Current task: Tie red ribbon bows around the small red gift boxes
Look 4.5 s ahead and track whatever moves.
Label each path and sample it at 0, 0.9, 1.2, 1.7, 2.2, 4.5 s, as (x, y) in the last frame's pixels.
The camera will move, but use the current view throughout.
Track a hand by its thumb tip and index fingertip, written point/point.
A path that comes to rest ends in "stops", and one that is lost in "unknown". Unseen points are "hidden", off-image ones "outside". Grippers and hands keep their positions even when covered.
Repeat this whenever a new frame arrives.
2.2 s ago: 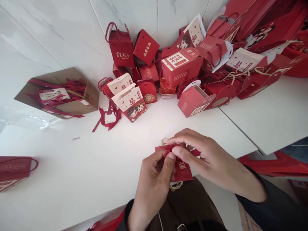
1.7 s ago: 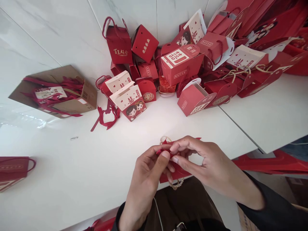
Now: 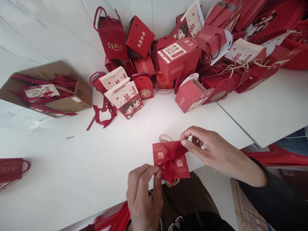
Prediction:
red satin ribbon: (170, 159) (169, 161) (168, 160) (167, 164) (166, 167) hidden
left hand: (154, 172)/(158, 170) (152, 177)/(154, 185) (149, 178)/(151, 186) (160, 187)/(145, 157) (164, 180)/(166, 164) unknown
right hand: (181, 140)/(183, 145) (184, 139)/(185, 144) (184, 140)/(186, 144) (182, 164)/(175, 155) (177, 172)/(176, 177) (199, 99)/(207, 85)

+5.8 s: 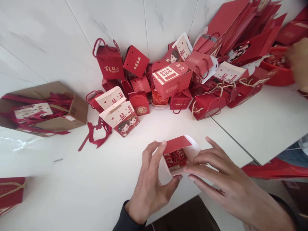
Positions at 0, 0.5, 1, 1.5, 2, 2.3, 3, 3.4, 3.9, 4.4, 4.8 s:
red gift box with white-lined flaps: (177, 157) (178, 155) (159, 153) (135, 148) (135, 148) (135, 148) (135, 148) (136, 157) (131, 172) (131, 172) (131, 188)
red gift box with round gold emblem: (208, 105) (208, 105) (208, 104) (196, 142) (189, 144) (188, 140) (182, 126) stops
red satin ribbon: (99, 133) (99, 133) (99, 133) (99, 133) (99, 133) (99, 133) (99, 133) (99, 133) (71, 151) (193, 124) (181, 155)
left hand: (172, 172)/(165, 142) (170, 172)/(171, 153) (155, 163)/(148, 148) (182, 176)/(174, 155) (192, 171)/(188, 153) (190, 159)/(182, 135) (117, 172)/(100, 165) (95, 154)/(99, 147) (61, 163)/(69, 155) (110, 158)/(110, 142) (118, 176)/(119, 155)
right hand: (194, 171)/(185, 171) (201, 168)/(189, 167) (212, 110)/(215, 96) (201, 144)/(202, 144) (213, 154)/(201, 154) (203, 148)/(192, 144) (188, 134)/(186, 117) (152, 161)/(141, 150) (152, 174)/(138, 153) (199, 132)/(194, 142) (182, 168)/(185, 165)

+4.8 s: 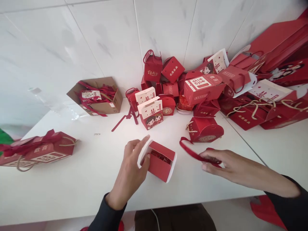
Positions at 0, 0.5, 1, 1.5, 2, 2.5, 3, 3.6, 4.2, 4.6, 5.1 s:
red satin ribbon: (200, 156) (196, 152) (197, 153) (191, 167) (186, 160) (182, 164) (182, 162) (184, 161) (185, 160) (176, 158) (162, 156)
left hand: (145, 153)/(149, 137) (153, 166)/(157, 155) (163, 166)/(170, 162) (163, 164)/(163, 150) (163, 164)/(163, 149) (162, 165)/(161, 148) (163, 165)/(163, 148) (161, 161)/(166, 156) (165, 160)/(169, 161) (155, 158)/(159, 160) (146, 160)/(139, 153)
right hand: (200, 164)/(202, 164) (176, 149)/(179, 152) (184, 153)/(177, 162) (178, 158)/(177, 176) (174, 157)/(172, 157) (174, 164)/(171, 159) (172, 161)/(170, 157) (176, 158)/(172, 157) (174, 155)/(171, 154) (166, 155)/(163, 153) (155, 153)/(156, 158)

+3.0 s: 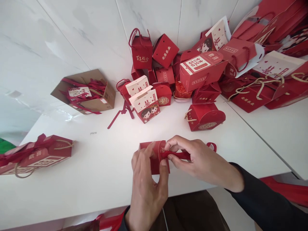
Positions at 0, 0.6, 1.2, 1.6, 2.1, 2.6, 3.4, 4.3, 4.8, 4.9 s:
red gift box with white-lined flaps: (154, 157) (156, 156) (156, 156) (157, 155) (151, 158) (151, 158) (155, 155) (160, 156) (163, 158) (164, 158)
red satin ribbon: (180, 155) (183, 153) (184, 152) (174, 152) (159, 151) (154, 151) (131, 157) (144, 161) (145, 154) (153, 156)
left hand: (160, 161)/(158, 143) (158, 157)/(163, 150) (162, 155)/(167, 155) (149, 155)/(155, 157) (141, 158)/(134, 151) (136, 154)/(140, 154) (82, 165)/(80, 170) (142, 162)/(138, 149) (151, 158)/(156, 151) (140, 159)/(150, 150)
right hand: (170, 156)/(167, 152) (173, 153)/(170, 151) (171, 150)/(168, 149) (162, 151)/(159, 149) (151, 149)/(152, 154) (146, 148)/(148, 154) (164, 165)/(159, 152) (177, 143)/(172, 139) (179, 145)/(178, 149) (181, 147)/(180, 151)

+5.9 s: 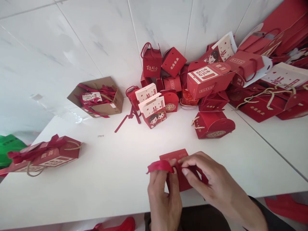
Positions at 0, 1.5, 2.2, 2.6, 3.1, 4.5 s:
red gift box with white-lined flaps: (177, 170) (186, 171) (184, 170) (184, 169) (185, 173) (186, 176)
red satin ribbon: (166, 166) (174, 154) (180, 160) (180, 163) (182, 159) (182, 173)
left hand: (172, 170)/(178, 163) (185, 163)/(184, 159) (171, 152)/(176, 151) (178, 163)/(180, 164) (177, 162)/(179, 158) (166, 169)/(167, 177)
right hand: (185, 168)/(182, 171) (187, 159)/(176, 153) (191, 164)/(189, 165) (193, 154)/(190, 161) (183, 155)/(184, 160) (196, 170)/(196, 175)

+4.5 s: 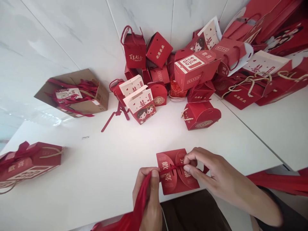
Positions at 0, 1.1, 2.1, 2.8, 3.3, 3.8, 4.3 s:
red satin ribbon: (173, 168) (175, 175) (176, 171) (177, 169) (176, 167) (174, 160) (176, 156)
left hand: (156, 167)/(159, 175) (178, 186)/(174, 169) (156, 175)/(157, 168) (156, 165)/(163, 169) (154, 162)/(159, 168) (169, 158)/(170, 160) (173, 166)/(172, 170)
right hand: (186, 164)/(187, 168) (185, 175)/(179, 169) (195, 158)/(188, 148) (185, 156)/(180, 149) (186, 154)/(180, 148) (184, 154)/(175, 144) (190, 154)/(183, 147)

